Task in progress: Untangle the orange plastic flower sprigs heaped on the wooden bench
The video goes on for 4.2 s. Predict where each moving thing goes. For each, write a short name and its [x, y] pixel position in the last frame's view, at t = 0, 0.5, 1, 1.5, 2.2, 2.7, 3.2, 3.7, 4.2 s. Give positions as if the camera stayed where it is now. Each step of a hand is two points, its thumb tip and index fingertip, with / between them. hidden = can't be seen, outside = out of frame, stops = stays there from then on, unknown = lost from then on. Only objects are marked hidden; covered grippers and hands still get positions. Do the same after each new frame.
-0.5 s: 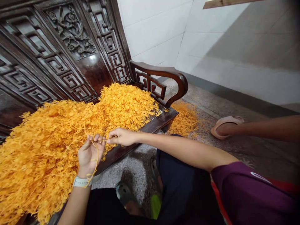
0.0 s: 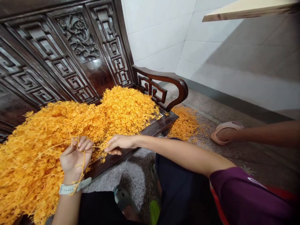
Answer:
orange plastic sprig stem, mostly bare: [84, 156] [51, 166] [95, 151] [104, 141] [103, 147] [106, 133] [104, 128] [105, 127] [113, 138]
left hand: [78, 143]/[73, 146] [37, 154]/[32, 155] [82, 138]/[84, 140] [95, 137]/[96, 141] [101, 138]/[102, 138] [91, 136]/[97, 136] [79, 135]/[85, 134] [73, 135]/[79, 134] [81, 135]/[88, 130]

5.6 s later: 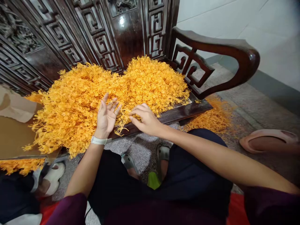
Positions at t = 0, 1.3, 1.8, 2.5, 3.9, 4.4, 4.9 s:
orange plastic sprig stem, mostly bare: [123, 121] [162, 130] [163, 133] [177, 134] hidden hidden hidden
right hand: [130, 117]/[129, 117] [163, 120]/[163, 111] [178, 117]/[176, 111] [200, 113]/[202, 110] unknown

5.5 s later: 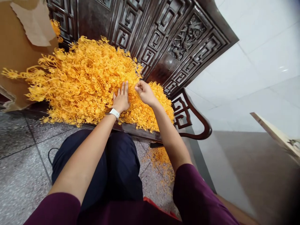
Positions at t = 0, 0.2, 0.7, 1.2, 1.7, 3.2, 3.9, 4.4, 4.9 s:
orange plastic flower sprig with florets: [136, 83] [138, 85] [156, 97] [187, 87] [161, 92] [149, 118] [137, 130] [148, 120] [137, 123]
left hand: [129, 103]/[127, 82] [129, 102]/[128, 82] [134, 96]/[132, 86] [135, 92]/[132, 87] [144, 97]/[142, 99] [144, 94]/[142, 96] [148, 98]/[143, 103] [144, 90]/[144, 96] [148, 95]/[149, 101]
right hand: [134, 87]/[136, 89] [139, 83]/[141, 88] [162, 89]/[161, 93] [198, 91]/[195, 88] [169, 97]/[168, 94] [158, 131]/[160, 129] [140, 143]/[138, 142] [157, 135]/[155, 130] [143, 125]/[147, 119]

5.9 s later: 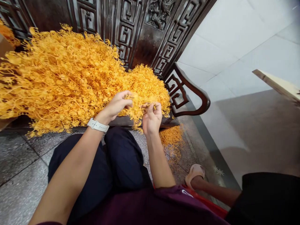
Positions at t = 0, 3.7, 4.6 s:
orange plastic flower sprig with florets: [139, 109] [190, 142] [201, 116]
left hand: [133, 106]/[135, 100] [129, 106]/[124, 106] [200, 116]/[193, 115]
right hand: [151, 103]/[152, 106] [204, 138]/[197, 137] [210, 113]/[210, 112]

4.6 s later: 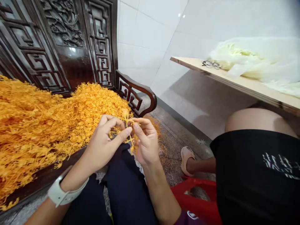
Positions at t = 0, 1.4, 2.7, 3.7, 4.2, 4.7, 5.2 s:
orange plastic flower sprig with florets: [130, 130] [97, 166] [77, 166] [96, 148] [100, 155] [105, 163] hidden
left hand: [130, 129]/[126, 130] [101, 143]/[101, 152] [86, 143]/[86, 152] [93, 145]/[92, 138] [105, 151]/[101, 154] unknown
right hand: [132, 125]/[135, 122] [108, 125]/[104, 127] [112, 116]/[97, 121] [103, 141]/[103, 144] [102, 144]/[103, 149] [108, 141]/[105, 149] [129, 189]/[121, 181]

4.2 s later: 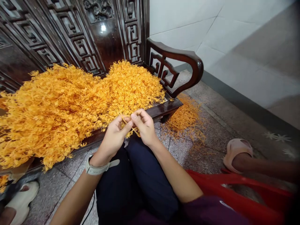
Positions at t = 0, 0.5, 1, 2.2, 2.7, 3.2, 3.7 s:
orange plastic flower sprig with florets: [131, 125] [134, 131] hidden [129, 132] [126, 119] [146, 130] [141, 125]
right hand: [132, 116]/[133, 121] [137, 113]/[134, 121] [156, 153]/[149, 147] [130, 91]/[131, 90] [123, 126]/[125, 115] [146, 109]/[143, 117] [137, 121]/[137, 128]

